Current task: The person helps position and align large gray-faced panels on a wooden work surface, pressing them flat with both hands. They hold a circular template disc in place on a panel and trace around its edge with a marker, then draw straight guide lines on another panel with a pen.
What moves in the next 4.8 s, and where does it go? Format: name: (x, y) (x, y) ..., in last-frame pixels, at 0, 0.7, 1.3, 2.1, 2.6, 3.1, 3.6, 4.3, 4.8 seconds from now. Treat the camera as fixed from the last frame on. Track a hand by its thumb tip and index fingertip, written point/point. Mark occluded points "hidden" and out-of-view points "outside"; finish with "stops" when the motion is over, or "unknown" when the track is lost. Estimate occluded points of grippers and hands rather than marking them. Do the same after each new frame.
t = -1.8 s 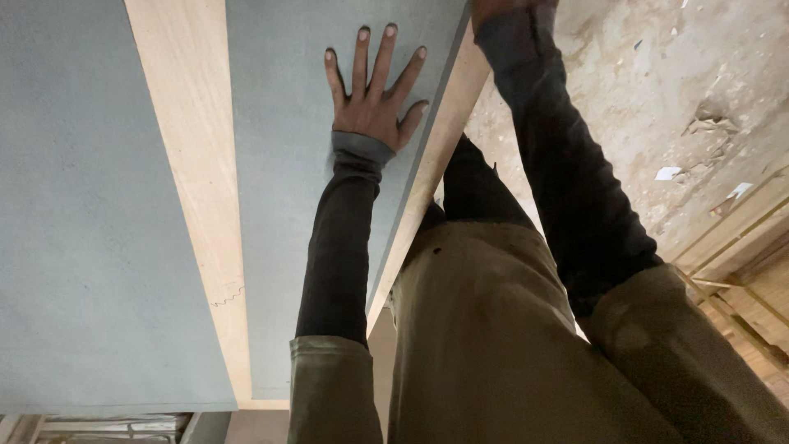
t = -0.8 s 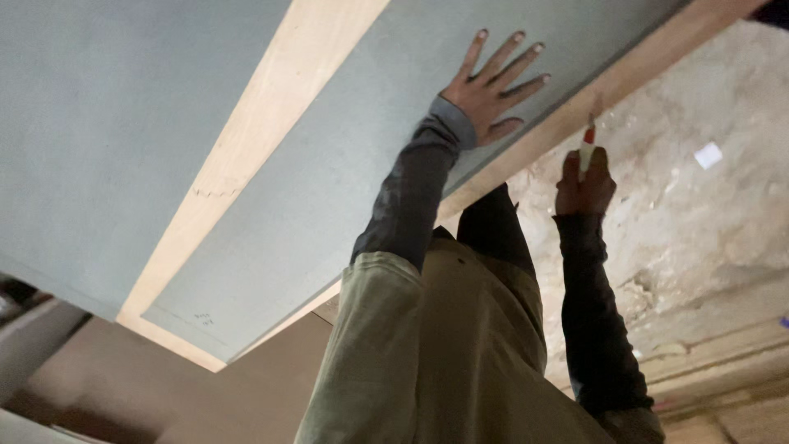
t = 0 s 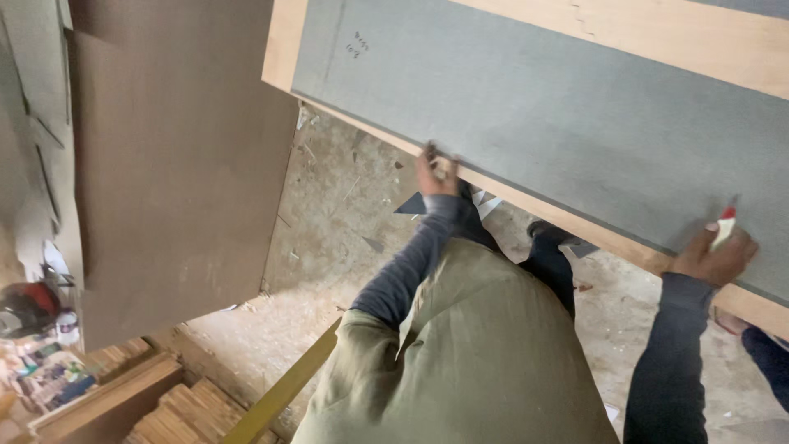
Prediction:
red and white utility knife: (724, 228) (565, 67) stops
light gray panel with rounded end: (579, 130) (590, 134) (595, 122) (608, 133) (607, 137) (612, 138) (647, 145) (644, 150) (632, 149)
left hand: (460, 152)/(430, 133) (348, 85)/(332, 104) (322, 77)/(322, 91) (343, 90)/(338, 118) (322, 90)/(320, 110) (334, 93)/(338, 107) (394, 123)/(395, 138) (375, 106)/(377, 122) (370, 106)/(368, 115)
right hand: (715, 230)/(726, 226) (464, 83)/(466, 54) (360, 107)/(345, 71) (353, 103)/(342, 72) (362, 108)/(351, 78) (382, 108)/(379, 78) (439, 119)/(437, 89) (445, 121)/(449, 94) (494, 158)/(501, 128)

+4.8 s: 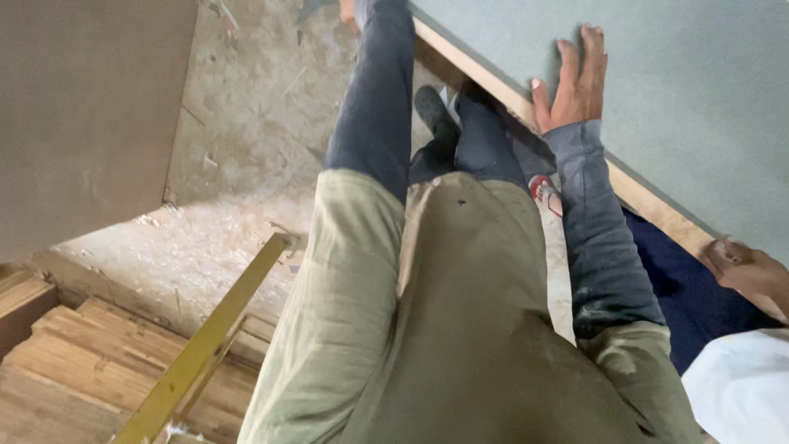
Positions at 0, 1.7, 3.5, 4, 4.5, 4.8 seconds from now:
light gray panel with rounded end: (678, 99) (679, 37) hidden hidden (713, 81) (687, 78)
right hand: (538, 83)/(564, 46) (472, 67)/(456, 22) unknown

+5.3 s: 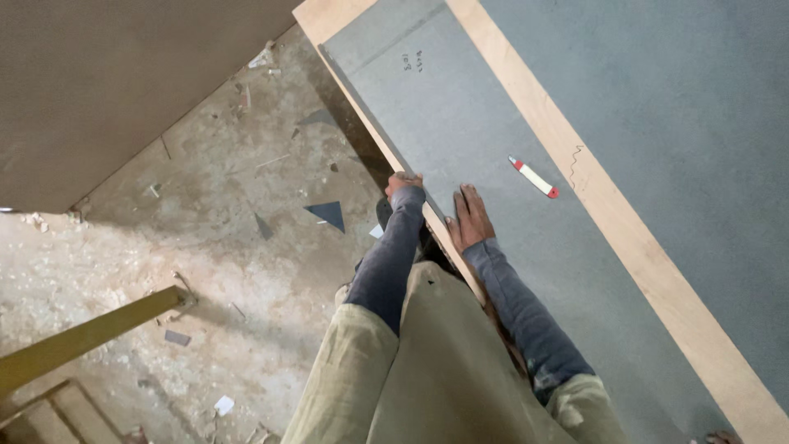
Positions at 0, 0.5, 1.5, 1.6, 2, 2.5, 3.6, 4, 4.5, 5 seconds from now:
light gray panel with rounded end: (524, 234) (522, 227) (536, 234) (540, 237) (542, 237) (532, 230) (540, 227) (536, 222) (529, 214) (529, 209)
left hand: (424, 172)/(410, 175) (423, 169)/(414, 174) (426, 167)/(416, 177) (427, 166)/(416, 176) (429, 181)/(422, 184) (435, 181)/(423, 192) (442, 207)/(436, 207) (438, 192)/(433, 215) (452, 216)/(439, 218) (454, 212)/(442, 220)
right hand: (447, 216)/(454, 191) (466, 208)/(473, 213) (423, 212)/(418, 172) (415, 216)/(416, 174) (427, 220)/(428, 176) (427, 223)/(429, 185) (439, 237)/(433, 188) (435, 231)/(434, 189) (451, 248)/(447, 200) (456, 244)/(448, 199)

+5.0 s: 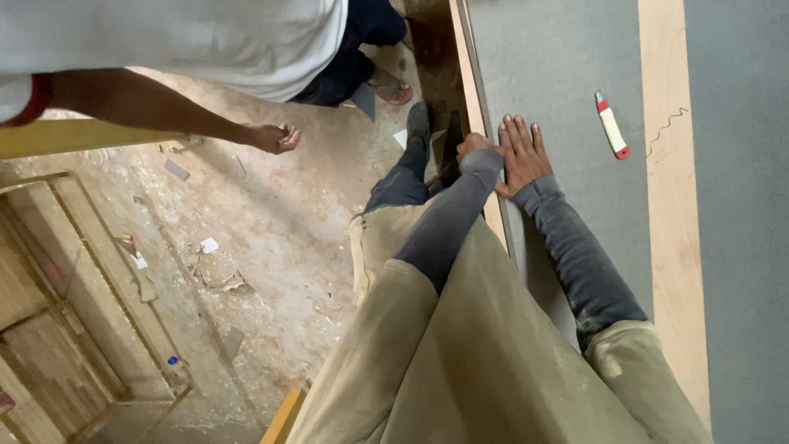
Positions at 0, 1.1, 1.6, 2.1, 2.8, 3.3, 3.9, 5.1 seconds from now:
light gray panel with rounded end: (586, 166) (587, 172) (602, 187) (600, 289) (594, 318) (594, 321) (591, 302) (600, 352)
left hand: (505, 139)/(487, 144) (508, 176)/(498, 168) (516, 180)/(503, 174) (523, 201)/(505, 191) (506, 194)/(488, 195) (506, 229)/(493, 221) (505, 242)/(491, 241) (504, 236)/(489, 235)
right hand: (490, 175)/(504, 124) (501, 201)/(512, 146) (500, 222)/(527, 174) (502, 271)/(546, 252) (519, 301)/(553, 277) (517, 288)/(547, 263) (507, 267)/(521, 241) (525, 307)/(552, 287)

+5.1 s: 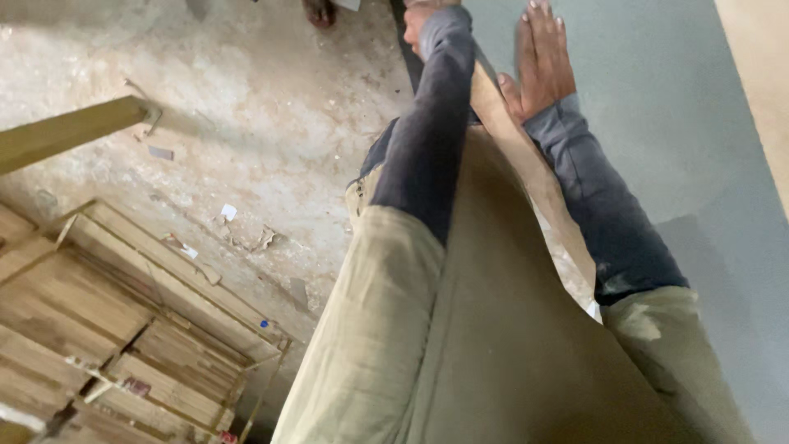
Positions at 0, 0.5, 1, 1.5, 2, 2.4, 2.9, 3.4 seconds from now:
light gray panel with rounded end: (641, 86) (646, 158) (634, 169) (629, 199) (604, 203) (572, 160) (597, 124) (659, 113)
dark gray laminate sheet: (727, 271) (727, 271) (727, 271) (727, 271) (727, 271) (727, 271) (665, 263) (679, 268)
left hand: outside/(432, 11) (499, 52)/(476, 60) (543, 145)/(524, 141) (565, 182)/(547, 177) (571, 169)/(549, 168) (556, 156)/(529, 161) (615, 176)/(627, 156) (675, 183)/(723, 163)
right hand: (505, 77)/(530, 22) (559, 165)/(597, 128) (649, 201)/(696, 173) (637, 251)/(674, 226) (631, 273)/(664, 248) (655, 273)/(690, 261) (691, 358)/(691, 380) (720, 365)/(714, 380)

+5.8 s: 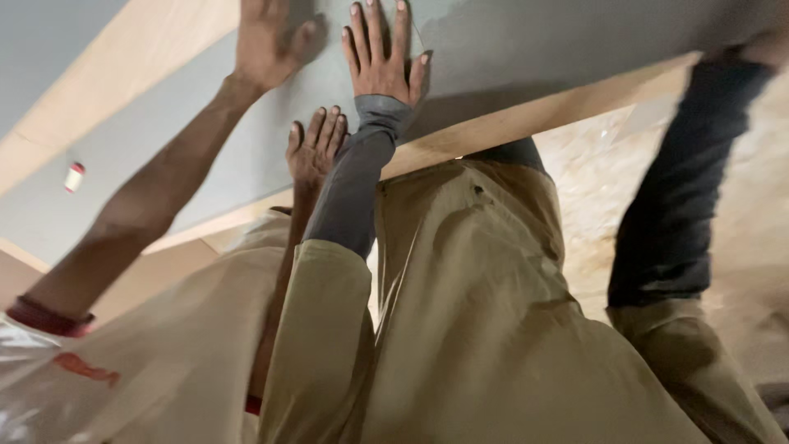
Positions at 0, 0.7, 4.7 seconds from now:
dark gray laminate sheet: hidden (471, 105) (497, 21)
left hand: (423, 50)/(399, 7) (443, 74)/(405, 24) (372, 17)/outside

